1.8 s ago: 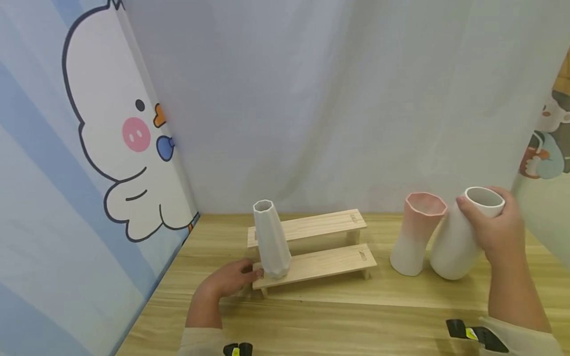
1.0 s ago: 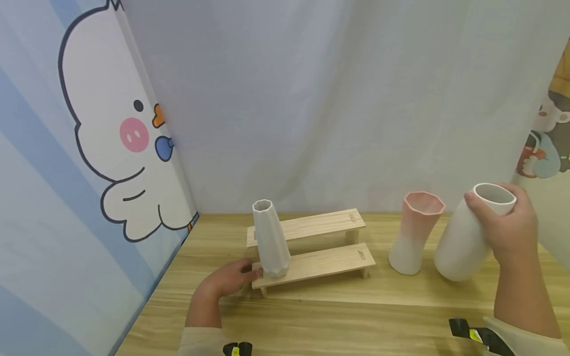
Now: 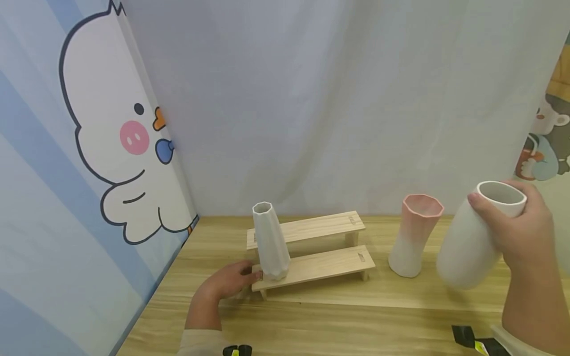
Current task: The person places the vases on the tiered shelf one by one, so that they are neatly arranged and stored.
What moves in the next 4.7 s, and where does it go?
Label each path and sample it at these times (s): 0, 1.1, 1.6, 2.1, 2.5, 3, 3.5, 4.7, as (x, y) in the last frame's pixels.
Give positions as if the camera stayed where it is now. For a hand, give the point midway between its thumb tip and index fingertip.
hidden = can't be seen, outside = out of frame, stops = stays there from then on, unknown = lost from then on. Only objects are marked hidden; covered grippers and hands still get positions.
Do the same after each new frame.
large smooth white vase: (471, 240) (456, 245) (446, 246) (438, 248) (433, 248) (424, 250) (416, 251) (399, 256)
right hand: (469, 190) (451, 195) (439, 197) (428, 199) (423, 200) (411, 202) (402, 204) (385, 208)

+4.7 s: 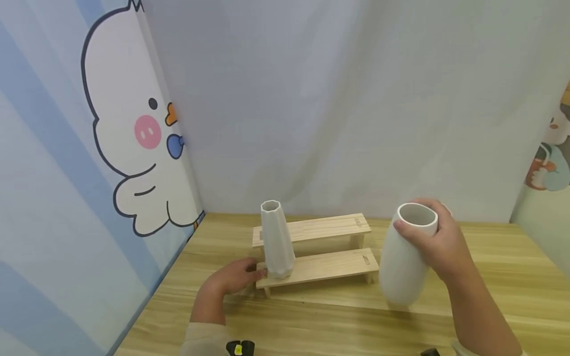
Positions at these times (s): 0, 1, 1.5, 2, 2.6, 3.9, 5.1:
large smooth white vase: (405, 259) (399, 253) (393, 250) (393, 245) (387, 240) (372, 233) (363, 230)
right hand: (393, 211) (388, 206) (381, 203) (381, 197) (375, 192) (359, 189) (349, 185)

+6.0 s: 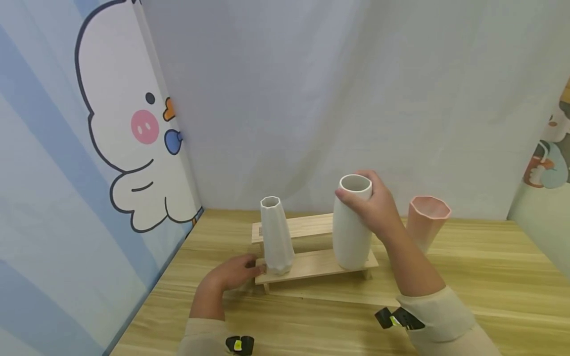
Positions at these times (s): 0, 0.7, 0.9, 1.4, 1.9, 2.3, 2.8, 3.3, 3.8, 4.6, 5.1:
right hand: (338, 183) (341, 182) (342, 182) (343, 183) (343, 183) (344, 183) (354, 177) (382, 170) (413, 174) (437, 188) (428, 195)

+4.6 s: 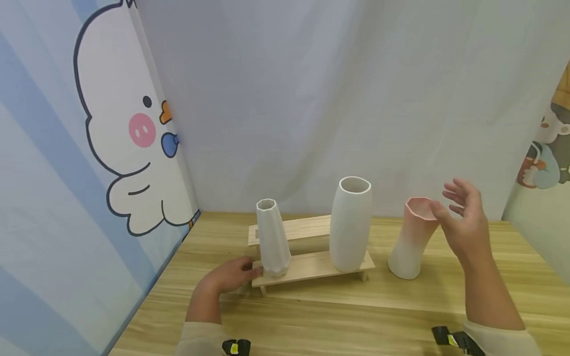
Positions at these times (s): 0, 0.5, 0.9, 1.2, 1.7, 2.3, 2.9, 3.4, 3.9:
right hand: (431, 189) (423, 196) (418, 198) (418, 199) (413, 199) (411, 200) (408, 201) stops

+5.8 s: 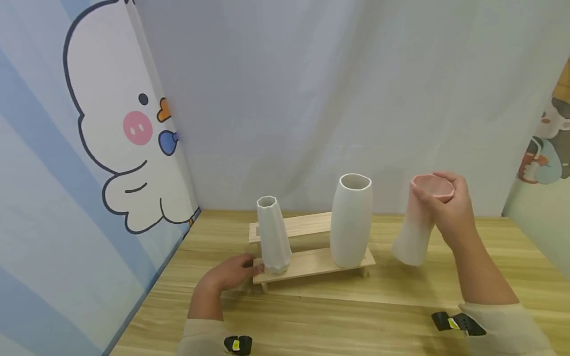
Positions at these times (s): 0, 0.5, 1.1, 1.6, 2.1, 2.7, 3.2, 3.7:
pink and white gradient vase: (419, 221) (423, 210) (424, 195) (414, 186) (399, 178) (384, 176) (373, 169) (363, 165)
right hand: (415, 181) (417, 169) (417, 152) (407, 143) (392, 135) (375, 134) (365, 132) (354, 134)

